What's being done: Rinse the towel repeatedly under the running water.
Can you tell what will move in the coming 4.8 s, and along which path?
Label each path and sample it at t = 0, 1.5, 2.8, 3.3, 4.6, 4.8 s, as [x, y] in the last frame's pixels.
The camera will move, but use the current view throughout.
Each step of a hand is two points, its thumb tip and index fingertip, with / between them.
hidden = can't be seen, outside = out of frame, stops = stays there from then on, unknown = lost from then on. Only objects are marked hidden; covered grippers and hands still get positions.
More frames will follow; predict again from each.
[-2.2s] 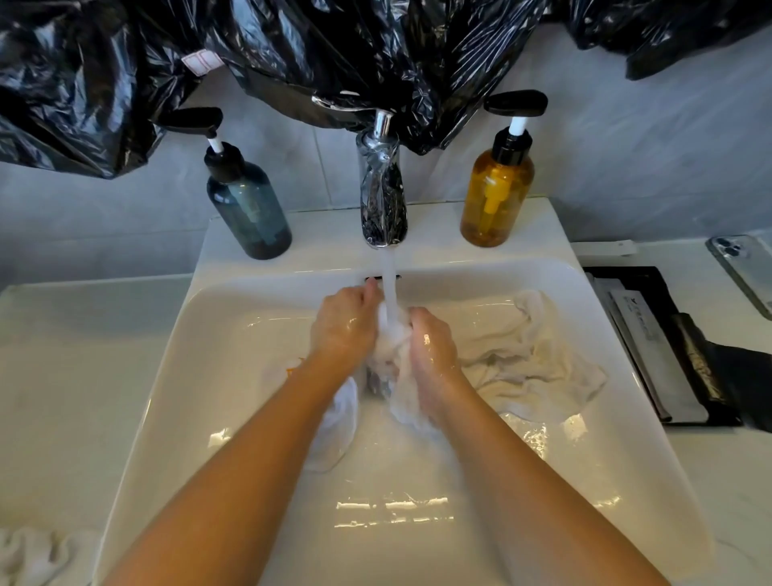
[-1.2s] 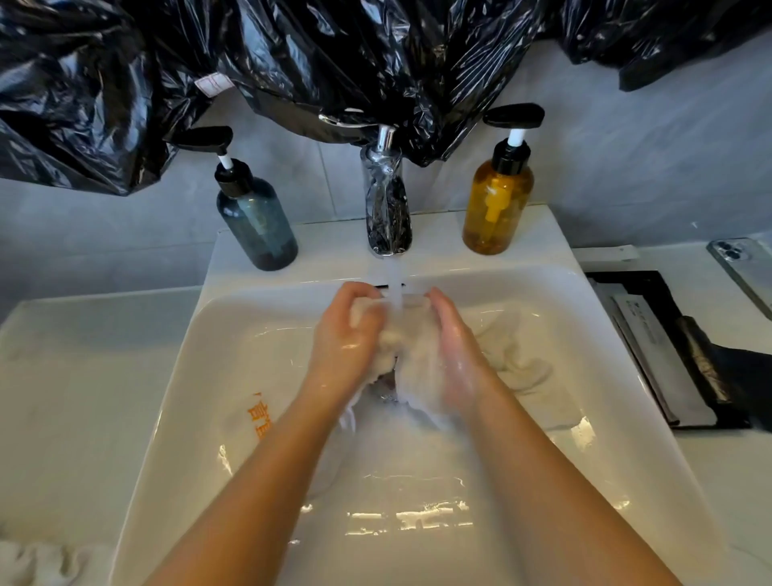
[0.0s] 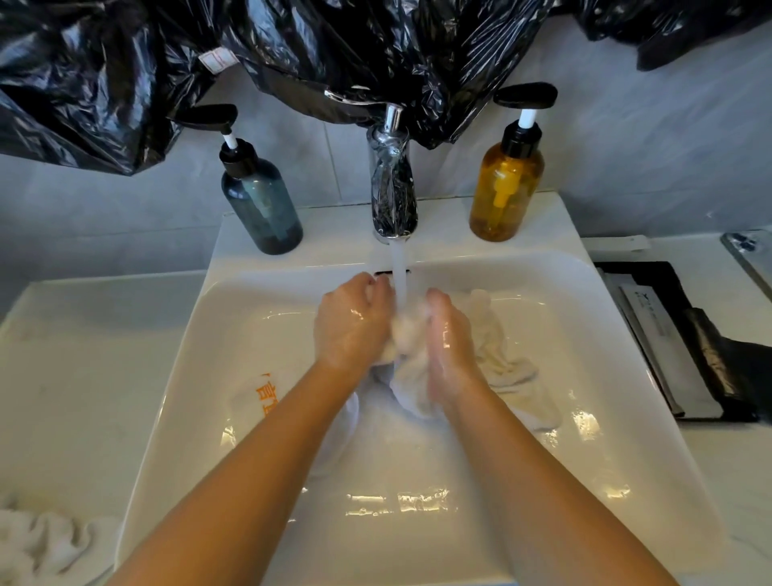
white towel with orange print: [408, 356] [397, 358] [376, 351] [390, 340] [369, 363] [367, 364]
left hand: [383, 276]/[381, 310] [376, 272]/[381, 298] [387, 289]/[388, 282] [376, 286]/[376, 282] [373, 291]/[375, 282] [409, 290]/[401, 284]
right hand: [411, 288]/[397, 305] [409, 280]/[385, 301] [390, 318]/[388, 297] [435, 291]/[419, 275] [409, 309]/[400, 318] [401, 305]/[384, 309]

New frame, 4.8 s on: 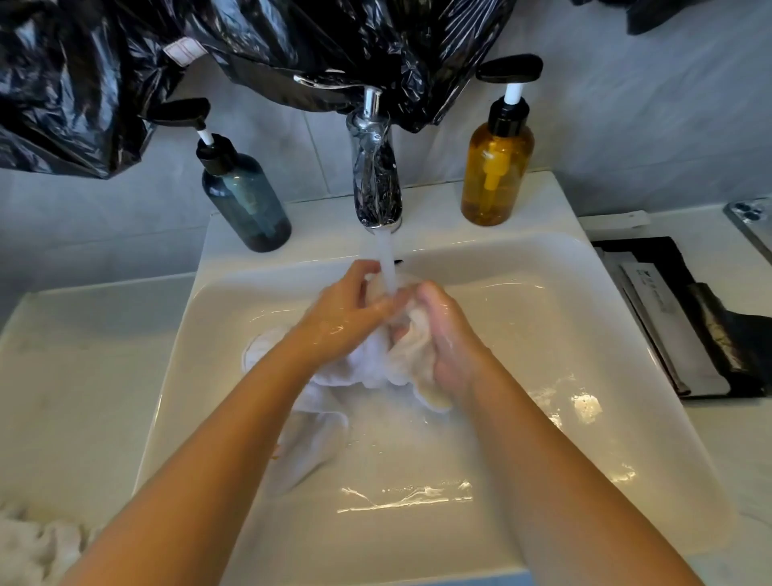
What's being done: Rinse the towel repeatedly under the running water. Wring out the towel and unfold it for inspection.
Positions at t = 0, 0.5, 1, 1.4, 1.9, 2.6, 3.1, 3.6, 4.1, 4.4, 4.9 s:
white towel with orange print: [362, 359] [338, 322] [344, 365] [352, 360] [315, 367] [307, 356] [300, 365] [363, 330] [291, 243] [226, 282] [270, 138]
left hand: [400, 281]/[393, 275] [307, 248]/[313, 241] [366, 288]/[379, 305] [362, 274]/[367, 294] [372, 282]/[380, 312] [360, 270]/[366, 298] [367, 272]/[366, 302] [322, 388]/[304, 350] [232, 206]/[229, 134] outside unknown
right hand: [393, 297]/[376, 302] [387, 321]/[375, 312] [374, 294]/[368, 303] [381, 301]/[375, 320] [398, 283]/[371, 304] [390, 280]/[368, 301] [387, 270]/[363, 292] [463, 272]/[439, 283] [462, 320]/[460, 335] [263, 294]/[266, 189] outside

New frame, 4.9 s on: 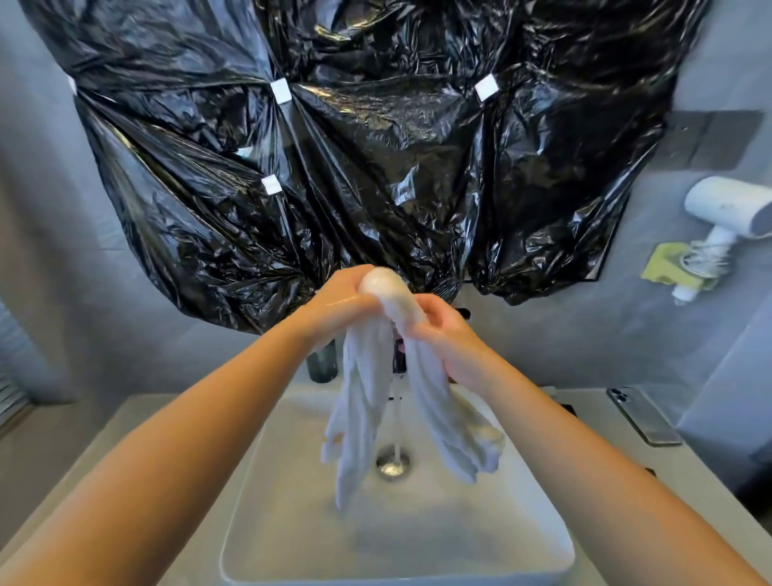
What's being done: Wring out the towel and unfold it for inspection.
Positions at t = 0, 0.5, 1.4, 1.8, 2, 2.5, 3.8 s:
white towel with orange print: [386, 350] [420, 358] [385, 428] [403, 431] [398, 446] [398, 440] [398, 431]
left hand: [390, 311]/[399, 293] [459, 267]/[463, 260] [369, 480]/[356, 412] [381, 394]/[389, 392] [386, 404]/[394, 419] [391, 396]/[383, 412] [376, 380]/[402, 390]
right hand: [395, 326]/[394, 307] [373, 428]/[377, 406] [387, 396]/[395, 403] [403, 410]/[405, 384] [395, 448]/[396, 416] [381, 457]/[390, 417] [413, 441]/[380, 447]

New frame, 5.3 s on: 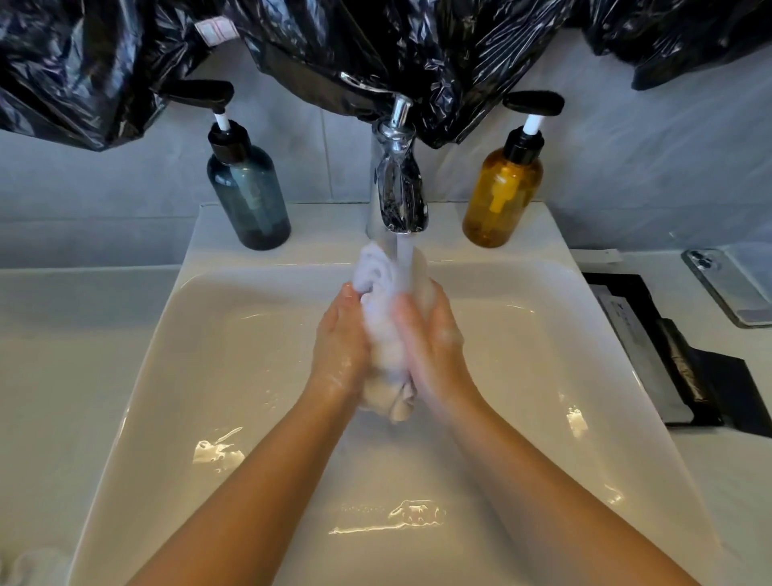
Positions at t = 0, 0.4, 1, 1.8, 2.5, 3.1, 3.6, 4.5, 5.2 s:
white towel with orange print: [386, 329] [397, 330] [406, 333] [413, 321] [403, 319] [405, 307] [397, 307] [406, 310] [403, 312]
left hand: [345, 284]/[378, 297] [390, 306]/[384, 293] [398, 306]/[396, 302] [434, 343]/[386, 277] [395, 295]/[373, 283] [438, 317]/[392, 268] [411, 343]/[376, 288] [406, 350]/[402, 311] [403, 363]/[394, 321]
right hand: [386, 291]/[399, 283] [426, 284]/[401, 289] [431, 288]/[403, 298] [435, 280]/[411, 280] [425, 287]/[400, 282] [439, 282]/[405, 276] [410, 294]/[409, 274] [439, 272]/[400, 268] [407, 261]/[395, 262]

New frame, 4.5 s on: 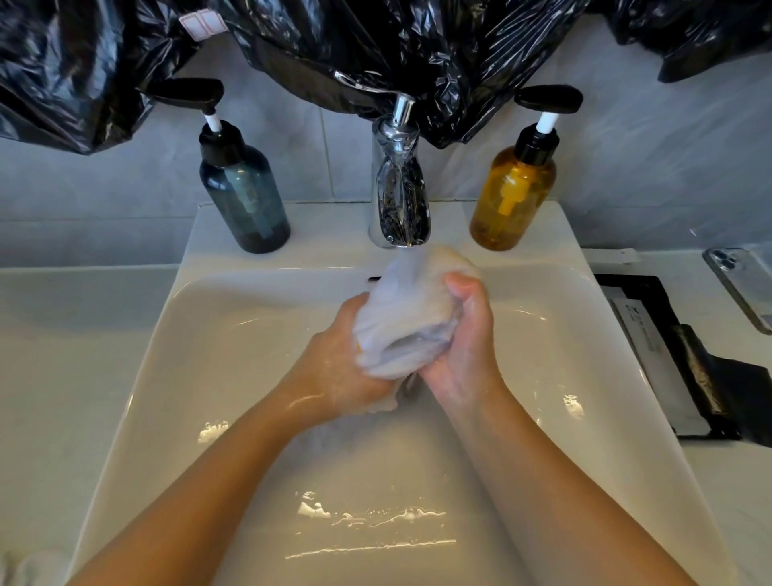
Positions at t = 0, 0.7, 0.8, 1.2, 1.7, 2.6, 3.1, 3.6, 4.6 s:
white towel with orange print: [408, 320] [404, 323] [400, 324] [404, 320] [408, 318] [382, 326] [378, 317] [402, 338] [399, 346]
left hand: [407, 361]/[404, 320] [403, 378]/[395, 333] [386, 394]/[401, 360] [381, 353]/[371, 309] [364, 304]/[393, 313] [335, 288]/[356, 297] [343, 311]/[367, 327] [402, 309]/[400, 292] [374, 295]/[402, 312]
right hand: [442, 283]/[402, 274] [409, 271]/[396, 268] [402, 273]/[384, 286] [445, 261]/[418, 267] [425, 301]/[409, 276] [410, 281]/[385, 274] [399, 251]/[377, 254] [410, 287]/[398, 285] [419, 319]/[425, 280]

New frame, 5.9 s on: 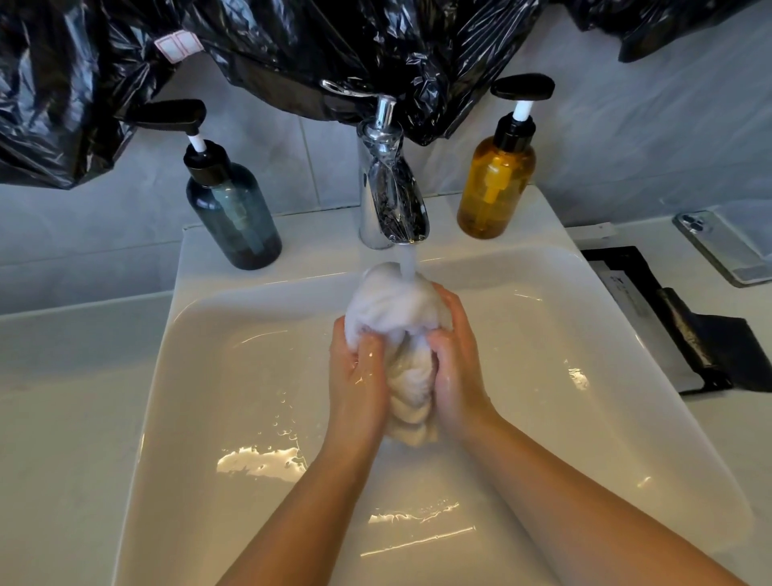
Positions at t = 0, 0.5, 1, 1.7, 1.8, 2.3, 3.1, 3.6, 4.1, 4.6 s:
white towel with orange print: [402, 344] [401, 341] [366, 336] [411, 335] [419, 332] [421, 333] [416, 353] [422, 319] [415, 320] [424, 315]
left hand: [372, 322]/[381, 312] [386, 313]/[377, 291] [322, 313]/[368, 318] [401, 315]/[373, 278] [428, 319]/[378, 279] [411, 326]/[389, 278] [392, 316]/[382, 284] [437, 332]/[402, 288] [413, 383]/[416, 305] [430, 380]/[413, 278]
right hand: [419, 328]/[408, 294] [421, 304]/[395, 319] [379, 334]/[363, 319] [411, 296]/[390, 312] [424, 303]/[416, 276] [420, 311]/[424, 279] [414, 310]/[399, 315] [435, 296]/[419, 288] [437, 259]/[403, 267] [445, 246]/[400, 259]

